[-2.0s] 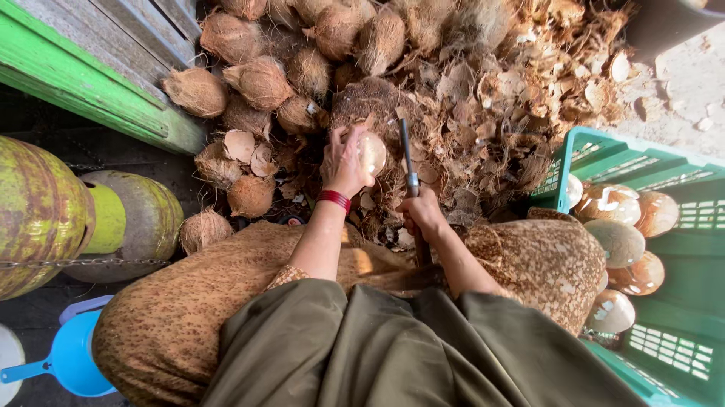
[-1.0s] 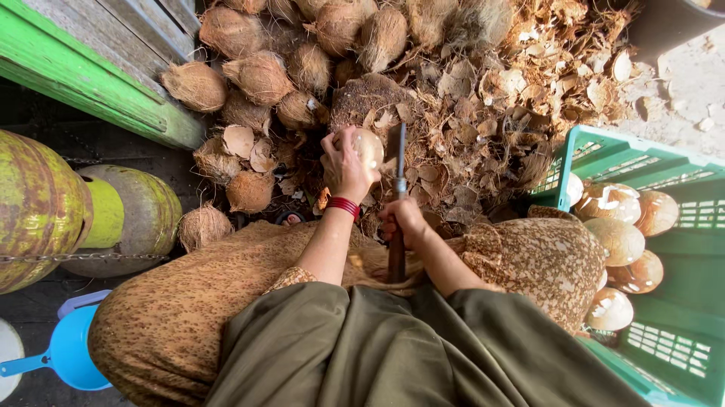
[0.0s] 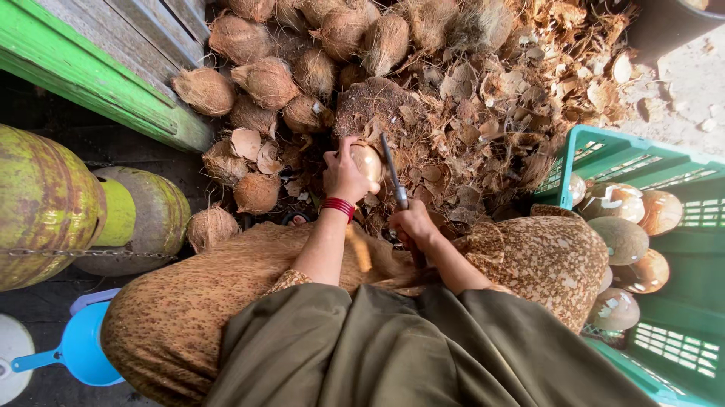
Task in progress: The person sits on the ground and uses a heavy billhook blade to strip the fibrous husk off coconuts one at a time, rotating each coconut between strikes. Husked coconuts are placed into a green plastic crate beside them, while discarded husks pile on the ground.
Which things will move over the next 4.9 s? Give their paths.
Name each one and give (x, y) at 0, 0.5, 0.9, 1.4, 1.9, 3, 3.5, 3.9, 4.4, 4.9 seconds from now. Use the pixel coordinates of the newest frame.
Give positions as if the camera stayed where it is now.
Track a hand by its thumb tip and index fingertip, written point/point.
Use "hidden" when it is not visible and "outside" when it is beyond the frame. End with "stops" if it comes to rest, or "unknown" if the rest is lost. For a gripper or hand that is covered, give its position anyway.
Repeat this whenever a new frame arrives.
billhook with wooden handle: (402, 197) (406, 178) (427, 160) (411, 167) (408, 187) (400, 194) (399, 192) (401, 192) (403, 179) (412, 166)
smooth pale peeled coconut: (359, 166) (375, 156) (370, 161) (368, 164) (359, 162) (355, 152) (353, 157) (356, 157) (363, 159) (365, 154)
left hand: (377, 190)/(353, 142) (382, 184)/(373, 129) (381, 189)/(372, 136) (383, 187)/(360, 139) (373, 188)/(358, 132) (383, 167)/(336, 135) (364, 180)/(346, 131) (374, 175)/(345, 130) (369, 172)/(357, 135) (381, 175)/(354, 136)
right hand: (390, 215)/(392, 214) (396, 206)/(401, 199) (406, 191)/(414, 191) (399, 201)/(405, 196) (396, 213)/(401, 210) (393, 218)/(396, 217) (392, 214)/(397, 211) (389, 215)/(392, 212) (396, 197)/(398, 191) (396, 192)/(401, 186)

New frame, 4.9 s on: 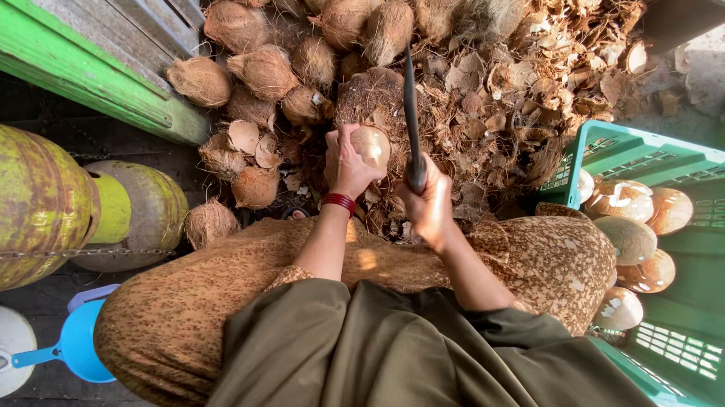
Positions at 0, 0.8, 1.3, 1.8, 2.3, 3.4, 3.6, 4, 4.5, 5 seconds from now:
billhook with wooden handle: (416, 164) (403, 182) (397, 174) (406, 156) (408, 177) (397, 182) (404, 181) (406, 175) (410, 170) (399, 172)
smooth pale peeled coconut: (367, 149) (359, 151) (359, 149) (350, 146) (350, 143) (350, 146) (343, 142) (355, 149) stops
left hand: (383, 171)/(356, 131) (368, 177)/(354, 126) (373, 174)/(351, 124) (363, 166)/(338, 124) (370, 164)/(337, 124) (370, 158)/(332, 124) (356, 144)/(320, 142) (372, 171)/(343, 128) stops
right hand: (398, 190)/(404, 185) (392, 203)/(398, 200) (394, 190)/(394, 190) (394, 189)/(400, 188) (395, 202)/(398, 198) (387, 205)/(393, 200) (391, 206)/(399, 202) (396, 200)/(402, 195) (399, 192)/(402, 189) (392, 195)/(394, 191)

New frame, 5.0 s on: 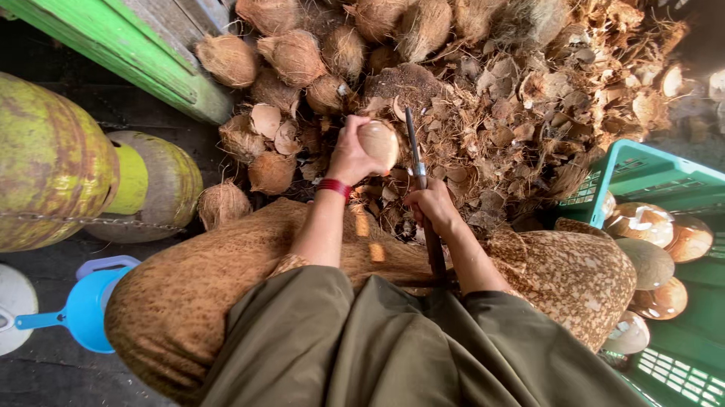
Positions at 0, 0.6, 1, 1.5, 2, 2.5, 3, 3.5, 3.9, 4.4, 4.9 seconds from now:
billhook with wooden handle: (420, 175) (415, 184) (422, 183) (430, 175) (432, 158) (428, 166) (423, 168) (440, 166) (430, 170) (411, 189) (418, 179)
smooth pale peeled coconut: (376, 145) (368, 146) (379, 147) (380, 145) (378, 142) (380, 139) (377, 136) (381, 137) (363, 153) (372, 152) (383, 146)
left hand: (388, 170)/(367, 121) (385, 166)/(355, 123) (391, 171)/(370, 124) (394, 165)/(368, 121) (391, 160)/(367, 117) (395, 163)/(379, 114) (390, 163)/(379, 112) (387, 162)/(386, 119) (378, 168)/(354, 127) (387, 176)/(369, 128) (394, 172)/(375, 125)
right hand: (410, 198)/(413, 194) (404, 206)/(408, 201) (409, 200)/(413, 198) (407, 197)/(421, 195) (411, 193)/(422, 190) (414, 192)/(423, 189) (408, 192)/(415, 191) (416, 189)/(424, 184) (414, 190)/(421, 187) (398, 212)/(401, 208) (407, 197)/(415, 196)

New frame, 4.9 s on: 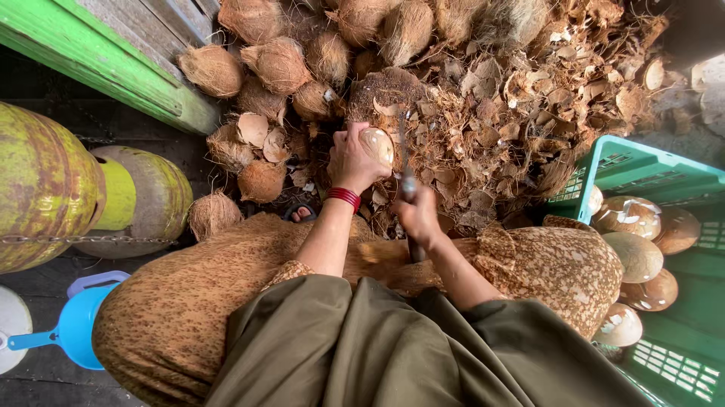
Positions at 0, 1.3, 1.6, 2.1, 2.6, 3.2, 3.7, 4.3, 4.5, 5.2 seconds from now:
billhook with wooden handle: (407, 181) (395, 179) (397, 190) (420, 161) (405, 172) (405, 176) (403, 180) (403, 183) (411, 164) (414, 166)
smooth pale peeled coconut: (372, 149) (353, 155) (353, 155) (361, 156) (356, 157) (362, 151) (360, 151) (354, 154) (355, 155) (365, 150)
left hand: (384, 174)/(363, 129) (371, 168)/(338, 134) (371, 166)/(337, 134) (374, 169)/(345, 135) (373, 166)/(339, 135) (376, 169)/(346, 133) (374, 172)/(354, 128) (370, 179)/(351, 129) (375, 173)/(352, 130) (375, 178)/(364, 125)
right hand: (397, 199)/(405, 198) (385, 205)/(390, 202) (387, 211)/(393, 210) (398, 194)/(411, 196) (391, 202)/(401, 197) (395, 205)/(404, 201) (394, 204)/(402, 199) (391, 208)/(396, 205) (396, 193)/(401, 188) (399, 196)/(409, 194)

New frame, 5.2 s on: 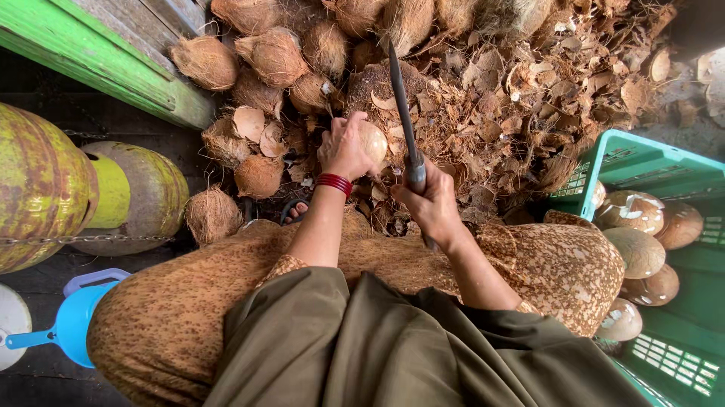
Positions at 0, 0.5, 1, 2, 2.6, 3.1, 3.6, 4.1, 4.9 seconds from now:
billhook with wooden handle: (415, 162) (421, 168) (429, 156) (409, 171) (403, 169) (408, 170) (413, 172) (415, 156) (408, 175)
smooth pale peeled coconut: (365, 145) (363, 145) (369, 142) (358, 148) (362, 144) (354, 149) (361, 145) (371, 143) (331, 123)
left hand: (376, 174)/(364, 119) (379, 167)/(351, 123) (381, 167)/(358, 119) (374, 167)/(343, 128) (375, 168)/(352, 121) (369, 174)/(349, 125) (373, 173)/(361, 123) (379, 171)/(368, 119) (295, 123)/(344, 106)

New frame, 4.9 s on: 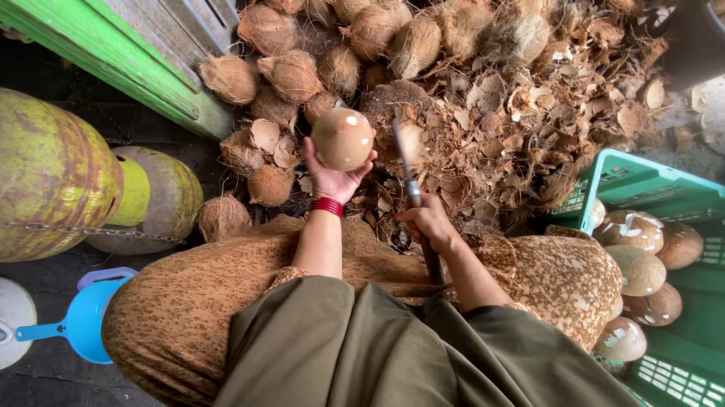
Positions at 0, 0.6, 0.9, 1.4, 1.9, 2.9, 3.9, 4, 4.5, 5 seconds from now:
billhook with wooden handle: (413, 190) (424, 187) (423, 189) (449, 174) (443, 186) (416, 186) (416, 195) (420, 190) (416, 192) (433, 185)
smooth pale peeled coconut: (342, 139) (544, 165) (612, 234) stops
round brown fibrous coconut: (270, 185) (270, 185) (270, 185) (270, 185) (270, 180) (369, 152) (370, 153) (370, 154) (369, 152) (375, 157)
left hand: (310, 137)/(355, 124) (510, 158)/(524, 146) (508, 174)/(488, 131) (304, 186)/(288, 180) (293, 174)/(241, 173) (361, 131)/(344, 160) (389, 179)/(362, 125) (387, 179)/(359, 128) (389, 159)/(342, 128) (375, 145)/(343, 141)
right hand: (401, 215)/(409, 210) (412, 205)/(417, 203) (409, 207)/(416, 204) (443, 201)/(445, 197) (451, 206)/(450, 203) (401, 213)/(407, 208) (401, 216)/(407, 214) (408, 212)/(415, 210) (404, 212)/(411, 207) (417, 198)/(422, 199)

